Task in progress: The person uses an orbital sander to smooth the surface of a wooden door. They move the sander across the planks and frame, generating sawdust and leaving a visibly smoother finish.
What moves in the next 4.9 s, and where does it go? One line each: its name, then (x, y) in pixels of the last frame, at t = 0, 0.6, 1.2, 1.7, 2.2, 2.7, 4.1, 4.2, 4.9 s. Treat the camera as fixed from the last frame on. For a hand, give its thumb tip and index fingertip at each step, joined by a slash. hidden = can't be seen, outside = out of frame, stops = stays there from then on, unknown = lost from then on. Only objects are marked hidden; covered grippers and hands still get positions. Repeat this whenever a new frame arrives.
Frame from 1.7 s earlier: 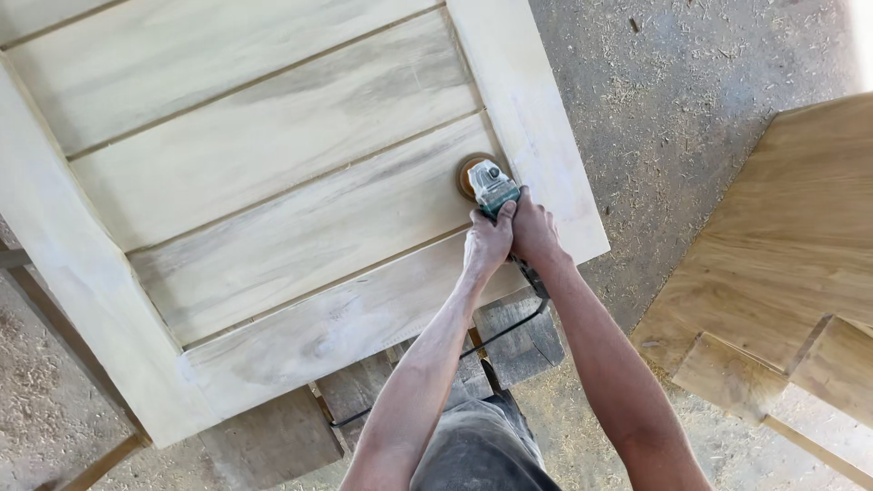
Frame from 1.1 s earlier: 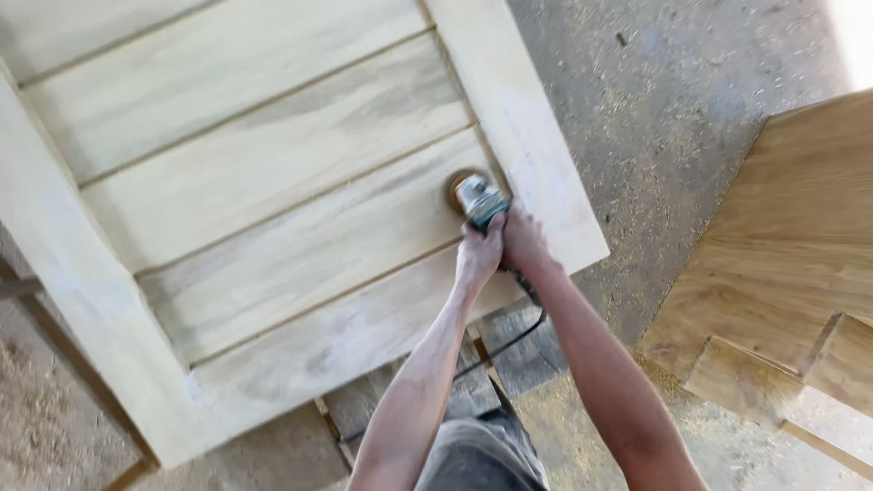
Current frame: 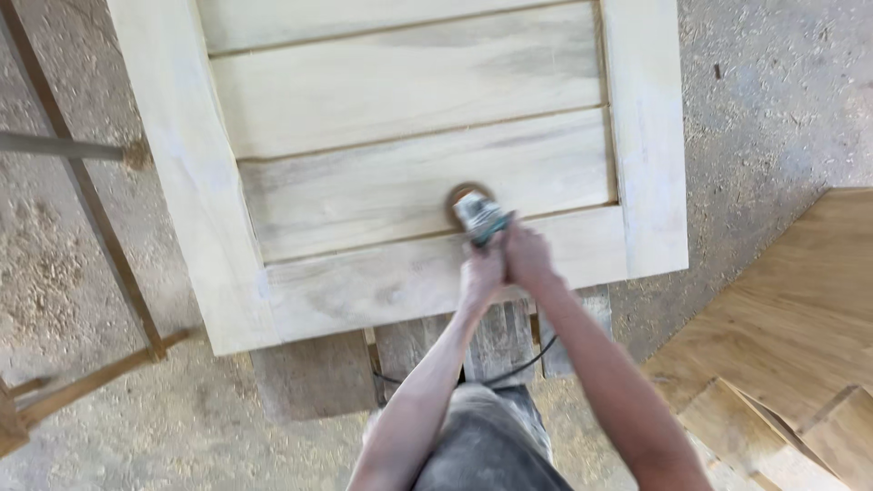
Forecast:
teal and silver corded disc sander: (486, 225) (600, 232) (341, 247) (434, 254) (534, 254) (620, 226) (310, 286) (333, 271) (227, 267)
left hand: (497, 237)/(482, 240) (610, 238)/(573, 242) (355, 253)/(348, 259) (447, 259)/(433, 268) (551, 259)/(530, 270) (630, 229)/(591, 234) (301, 291)/(316, 290) (311, 284)/(327, 287) (226, 265)/(245, 269)
right hand: (504, 254)/(515, 210) (594, 249)/(605, 231) (363, 254)/(373, 240) (454, 267)/(461, 249) (545, 273)/(557, 254) (605, 236)/(608, 223) (340, 291)/(330, 261) (363, 291)/(354, 256) (251, 276)/(247, 252)

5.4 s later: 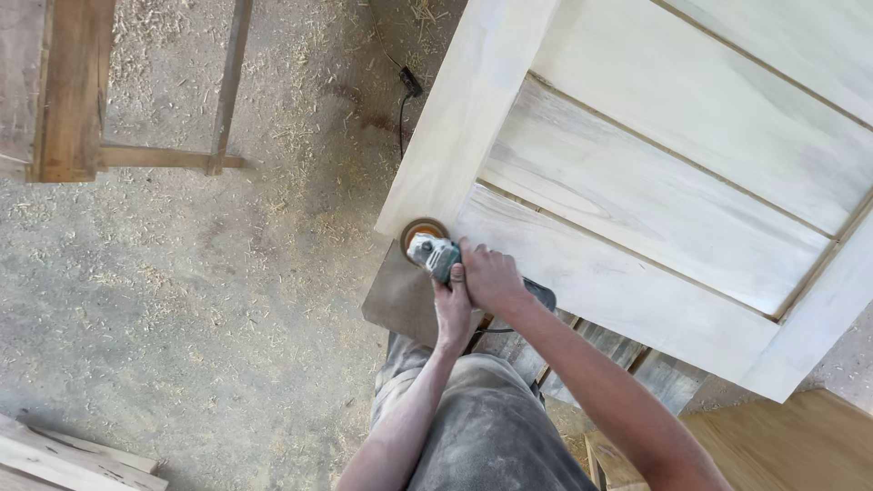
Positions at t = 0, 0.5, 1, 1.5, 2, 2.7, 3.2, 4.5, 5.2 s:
teal and silver corded disc sander: (442, 259) (533, 222) (552, 238) (521, 234) (655, 319) (721, 354) (659, 314) (615, 280) (528, 243)
left hand: (459, 264)/(451, 254) (554, 233)/(525, 228) (564, 250)/(536, 248) (530, 248)/(511, 237) (674, 342)/(633, 318) (739, 375)/(692, 347) (697, 333)/(662, 311) (635, 302)/(597, 289) (547, 259)/(531, 254)
right hand: (466, 269)/(470, 244) (541, 243)/(558, 226) (541, 271)/(565, 253) (520, 256)/(548, 241) (649, 343)/(663, 340) (706, 370)/(715, 372) (650, 326)/(671, 324) (609, 308)/(625, 300) (541, 259)/(549, 253)

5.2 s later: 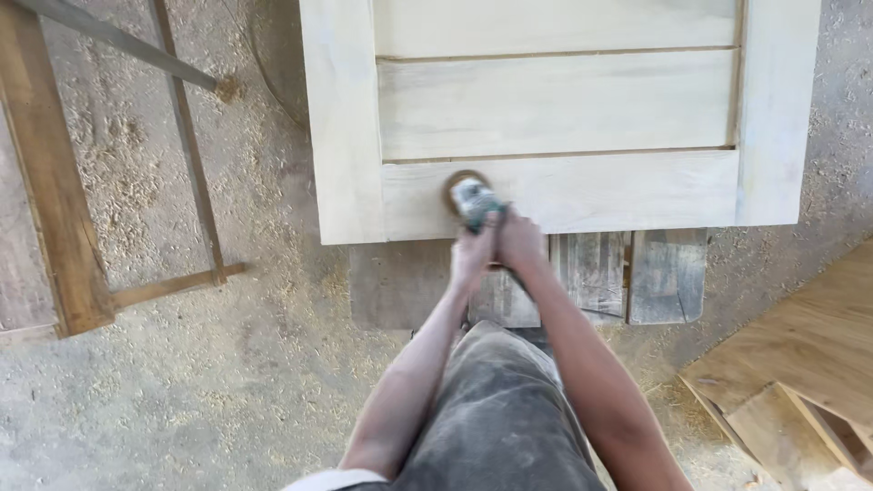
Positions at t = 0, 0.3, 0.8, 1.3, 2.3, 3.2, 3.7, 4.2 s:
teal and silver corded disc sander: (479, 210) (423, 194) (608, 220) (709, 253) (405, 206) (625, 181) (502, 209) (442, 215)
left hand: (492, 213)/(485, 218) (433, 198)/(428, 199) (638, 231)/(617, 230) (746, 262)/(699, 256) (416, 209)/(402, 207) (655, 187)/(616, 201) (512, 216)/(487, 214) (457, 223)/(440, 226)
right hand: (501, 219)/(507, 212) (440, 207)/(449, 201) (615, 243)/(628, 238) (707, 278)/(723, 272) (420, 248)/(436, 215) (636, 212)/(645, 200) (506, 243)/(523, 215) (448, 238)/(465, 211)

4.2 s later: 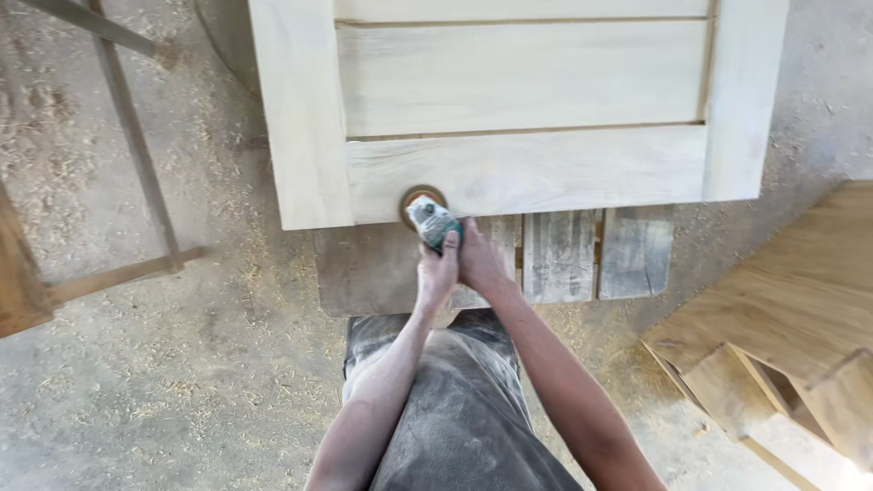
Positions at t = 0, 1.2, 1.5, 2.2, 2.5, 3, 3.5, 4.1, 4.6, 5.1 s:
teal and silver corded disc sander: (436, 226) (398, 205) (350, 219) (614, 249) (668, 255) (688, 255) (642, 267) (643, 251) (386, 226) (524, 259)
left hand: (452, 235)/(434, 235) (409, 211)/(397, 212) (365, 219)/(361, 222) (636, 261)/(599, 251) (695, 268)/(654, 259) (708, 269)/(675, 259) (675, 285)/(647, 268) (673, 263)/(645, 253) (401, 234)/(389, 229) (541, 270)/(517, 266)
right hand: (443, 251)/(459, 223) (410, 227)/(426, 206) (373, 232)/(386, 217) (616, 274)/(632, 266) (669, 277)/(681, 271) (668, 275)/(680, 277) (640, 296)/(654, 287) (632, 280)/(652, 262) (404, 247)/(421, 235) (536, 283)/(551, 265)

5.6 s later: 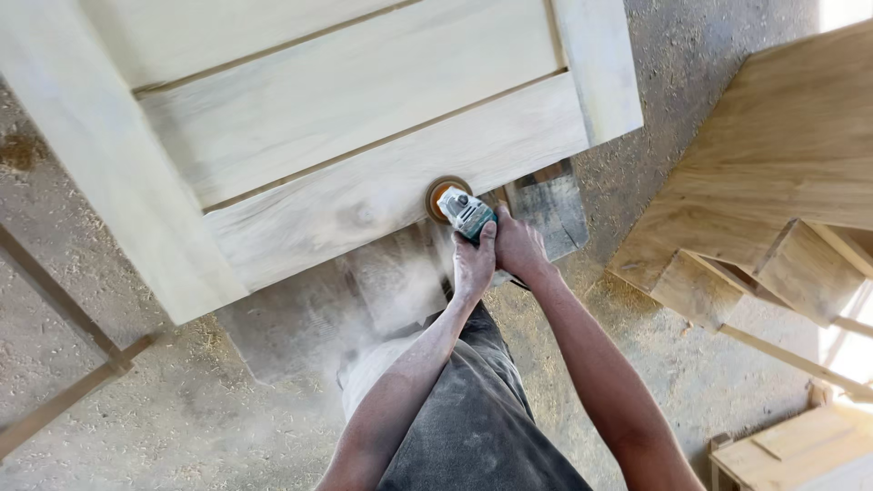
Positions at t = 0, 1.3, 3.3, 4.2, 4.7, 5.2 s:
teal and silver corded disc sander: (471, 218) (369, 176) outside outside outside outside
left hand: (490, 224)/(466, 226) (378, 192)/(372, 185) outside outside outside outside
right hand: (488, 238)/(498, 223) (343, 154)/(353, 148) outside outside outside outside

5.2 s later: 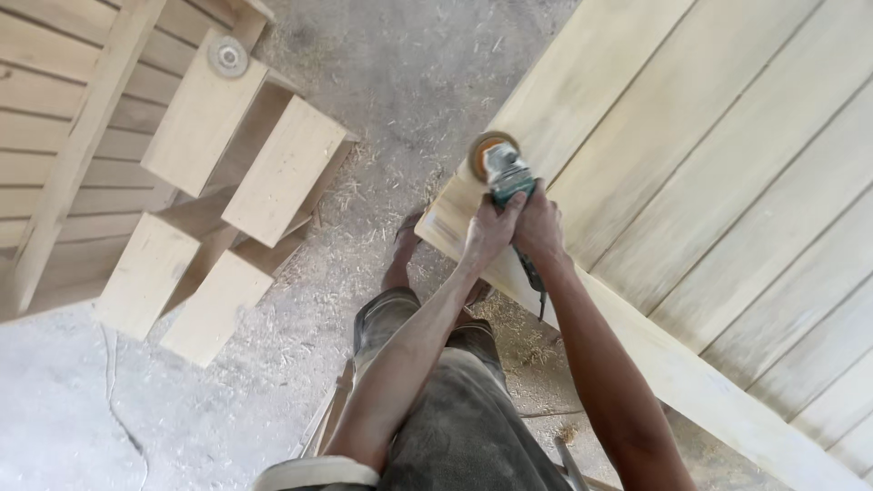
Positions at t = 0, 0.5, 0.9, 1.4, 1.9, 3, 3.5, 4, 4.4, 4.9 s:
teal and silver corded disc sander: (510, 184) (471, 209) (479, 180) (508, 194) (540, 170) (667, 257) (489, 186) (645, 330) (523, 242) (554, 303)
left hand: (516, 204)/(501, 205) (488, 219)/(471, 214) (484, 200)/(479, 194) (518, 207)/(507, 200) (555, 188)/(548, 178) (686, 271)/(661, 263) (499, 205)/(494, 205) (664, 346)/(650, 339) (530, 261)/(514, 254) (565, 324)/(548, 306)
right hand: (501, 208)/(523, 197) (479, 224)/(496, 207) (473, 202)/(492, 196) (497, 204)/(508, 212) (539, 182)/(542, 183) (646, 271)/(656, 271) (503, 207)/(518, 202) (620, 336)/(636, 340) (520, 268)/(542, 260) (550, 320)/(562, 324)

